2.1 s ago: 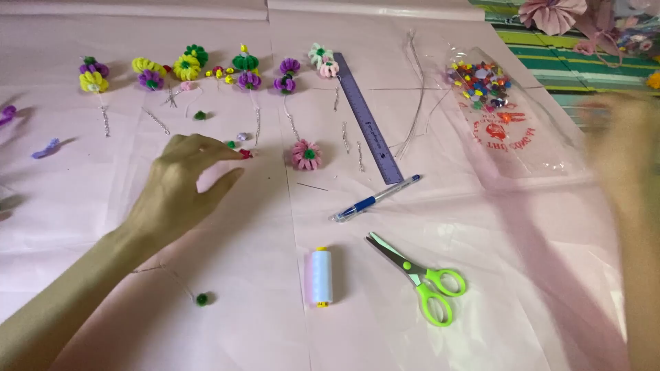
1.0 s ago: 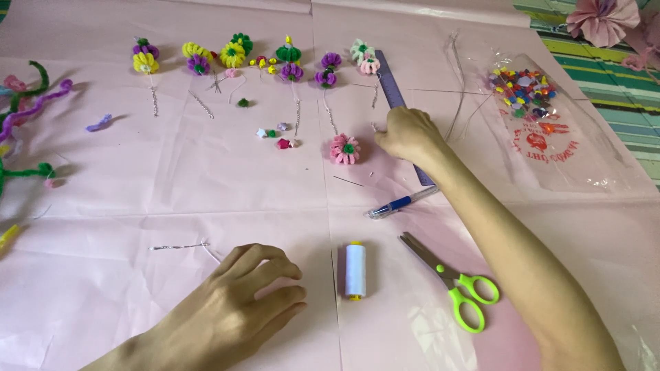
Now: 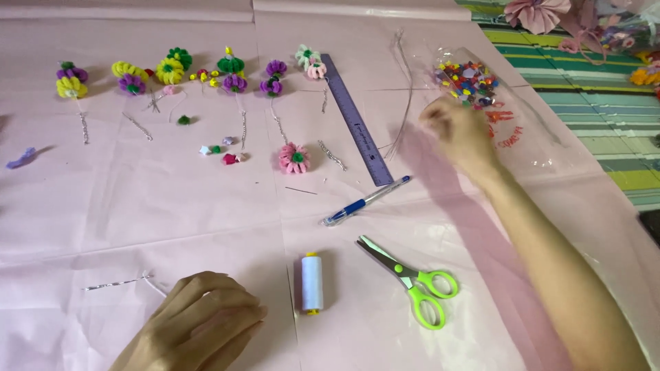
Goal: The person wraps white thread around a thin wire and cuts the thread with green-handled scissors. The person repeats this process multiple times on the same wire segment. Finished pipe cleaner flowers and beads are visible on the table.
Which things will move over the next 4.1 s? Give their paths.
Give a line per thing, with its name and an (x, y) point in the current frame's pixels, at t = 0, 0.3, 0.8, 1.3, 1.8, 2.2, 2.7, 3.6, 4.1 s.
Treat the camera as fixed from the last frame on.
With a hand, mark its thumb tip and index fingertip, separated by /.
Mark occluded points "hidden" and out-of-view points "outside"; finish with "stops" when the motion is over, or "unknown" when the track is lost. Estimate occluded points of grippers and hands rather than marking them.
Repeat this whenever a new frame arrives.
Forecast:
blue and clear pen: (366, 201) (366, 201) (366, 201) (366, 201) (366, 201) (357, 204) (369, 163) hidden hidden
long thin silver wire: (431, 111) (511, 78) (544, 55) (594, 20) (230, 225) (175, 222) (188, 229) (209, 185) (246, 156)
left hand: (259, 318)/(259, 312) (251, 312)/(251, 308) (249, 321)/(252, 273) (242, 310)/(226, 262) (222, 222)/(221, 204) (157, 231)/(145, 238) (168, 239)/(159, 243) (163, 224)/(191, 216) (213, 212)/(226, 222)
right hand: (427, 123)/(420, 123) (512, 69)/(512, 68) unknown

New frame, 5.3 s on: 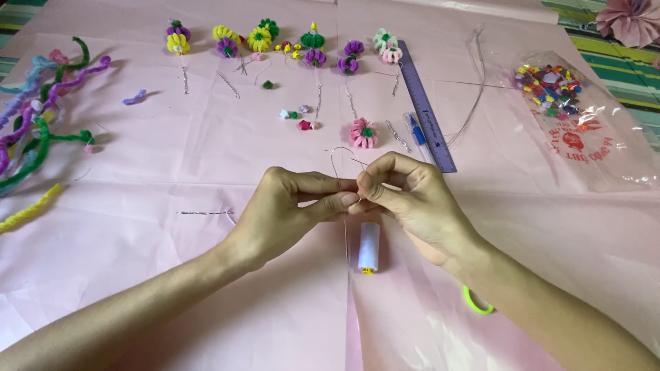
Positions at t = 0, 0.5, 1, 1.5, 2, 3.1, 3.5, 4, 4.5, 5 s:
long thin silver wire: (346, 201) (343, 201) (349, 224) (353, 222) (360, 217) (356, 216) (357, 217) (360, 203) (358, 208) (358, 202)
left hand: (356, 202)/(366, 188) (347, 201)/(363, 205) (358, 220)/(369, 244) (351, 224)/(353, 250) (348, 222)/(356, 235) (334, 214)/(344, 225) (333, 213)/(316, 239) (328, 204)/(346, 199) (344, 207)/(345, 214) (347, 204)/(344, 203)
right hand: (358, 184)/(365, 186) (343, 191)/(369, 198) (383, 190)/(355, 178) (384, 186)/(370, 183) (391, 207)/(380, 196) (397, 214)/(385, 207) (384, 226)/(381, 210) (404, 198)/(397, 197) (398, 199)/(398, 205) (406, 201)/(398, 201)

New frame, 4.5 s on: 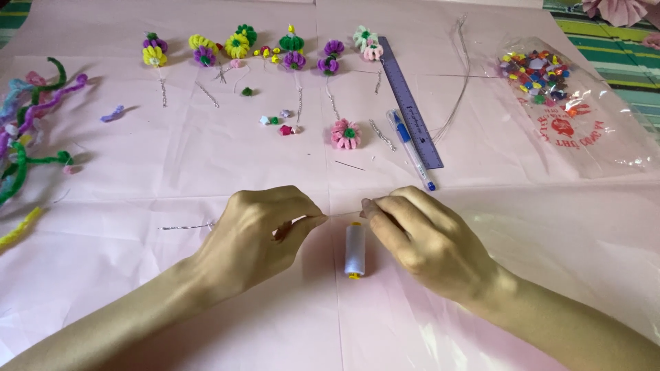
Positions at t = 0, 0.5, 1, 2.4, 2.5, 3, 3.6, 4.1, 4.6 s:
green-handled scissors: (441, 276) (441, 276) (441, 276) (441, 276) (441, 276) (441, 276) (459, 270) (417, 273) (369, 258)
long thin silver wire: (334, 215) (335, 209) (335, 222) (339, 228) (339, 228) (338, 219) (334, 211) (333, 204) (343, 224)
left hand: (320, 215)/(322, 222) (324, 212)/(321, 211) (331, 224)/(331, 227) (327, 230)/(327, 235) (330, 230)/(330, 233) (330, 221)/(330, 232) (324, 215)/(328, 224) (327, 209)/(331, 217) (338, 227)/(346, 234)
right hand: (374, 203)/(375, 209) (383, 205)/(375, 206) (354, 214)/(344, 214) (371, 229)/(359, 226) (372, 228)/(361, 223) (454, 222)/(449, 216) (474, 303)/(475, 285) (447, 317)/(405, 298) (362, 304)/(368, 288)

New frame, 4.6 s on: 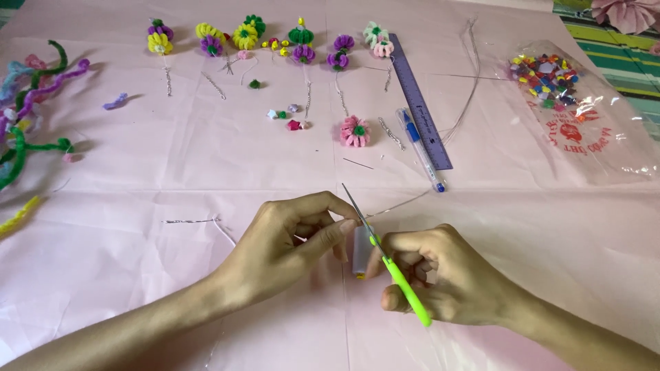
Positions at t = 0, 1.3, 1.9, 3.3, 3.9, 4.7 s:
green-handled scissors: (386, 258) (380, 285) (386, 266) (373, 248) (374, 243) (380, 247)
long thin silver wire: (357, 222) (338, 242) (358, 241) (234, 218) (240, 215) (245, 214)
left hand: (352, 224)/(359, 232) (337, 252)/(381, 206) (358, 246)/(365, 233) (307, 228)/(347, 227) (302, 235)/(347, 227) (307, 234)/(351, 224)
right hand: (372, 303)/(377, 287) (444, 326)/(350, 332) (451, 292)/(357, 318) (411, 258)/(358, 302) (399, 244)/(358, 295) (420, 243)/(360, 310)

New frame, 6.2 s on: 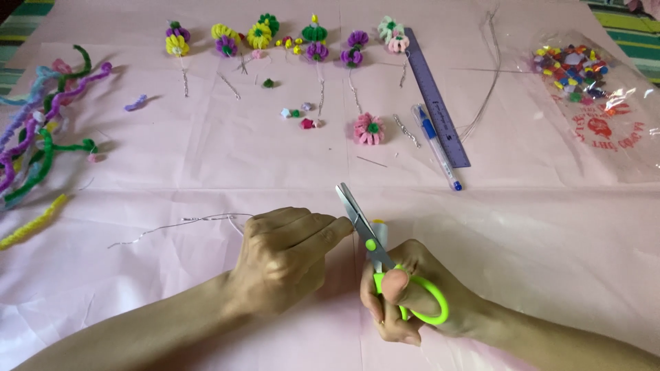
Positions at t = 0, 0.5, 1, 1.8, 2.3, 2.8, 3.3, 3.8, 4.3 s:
green-handled scissors: (379, 258) (382, 255) (399, 259) (382, 250) (370, 248) (369, 243) (376, 270) (377, 270) (375, 263)
long thin silver wire: (232, 214) (232, 210) (216, 206) (245, 212) (247, 215) (239, 203) (251, 221) (248, 215) (255, 215)
left hand: (302, 237)/(347, 227) (345, 228)/(346, 219) (313, 200)/(339, 196) (339, 221)/(355, 236) (307, 234)/(346, 245) (305, 207)/(340, 216) (339, 243)/(349, 256) (300, 230)/(349, 241) (340, 238)/(349, 245)
right hand: (388, 277)/(394, 319) (378, 290)/(330, 275) (439, 259)/(435, 281) (453, 270)/(371, 293) (409, 274)/(371, 300) (384, 298)/(387, 298) (360, 318)/(375, 315) (364, 307)/(392, 312) (393, 289)/(393, 314)

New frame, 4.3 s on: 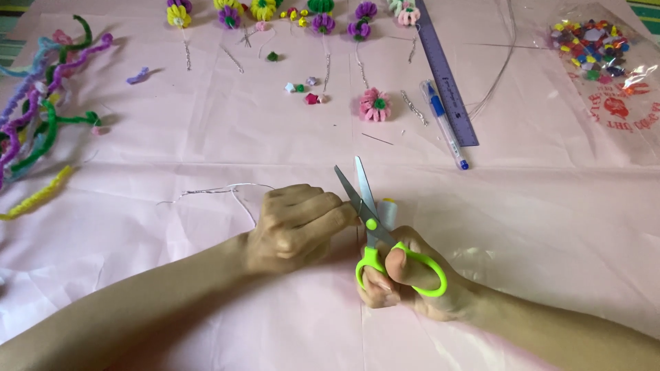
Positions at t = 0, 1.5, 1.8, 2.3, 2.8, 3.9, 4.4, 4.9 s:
green-handled scissors: (378, 235) (378, 251) (380, 252) (397, 213) (453, 206) (448, 220) stops
long thin silver wire: (258, 185) (266, 192) (269, 195) (264, 198) (267, 192) (271, 175) (312, 213) (360, 189)
left hand: (343, 210)/(352, 218) (354, 238)/(354, 233) (361, 236)/(350, 237) (356, 224)/(353, 221) (349, 194)/(355, 192) (365, 215)/(366, 203) (349, 202)/(361, 205) (348, 184)/(349, 184)
right hand: (395, 260)/(394, 287) (397, 286)/(393, 303) (400, 284)/(397, 304) (420, 244)/(383, 271) (477, 242)/(482, 238) (389, 221)/(389, 220) (403, 219)/(397, 213) (411, 185)/(403, 189)

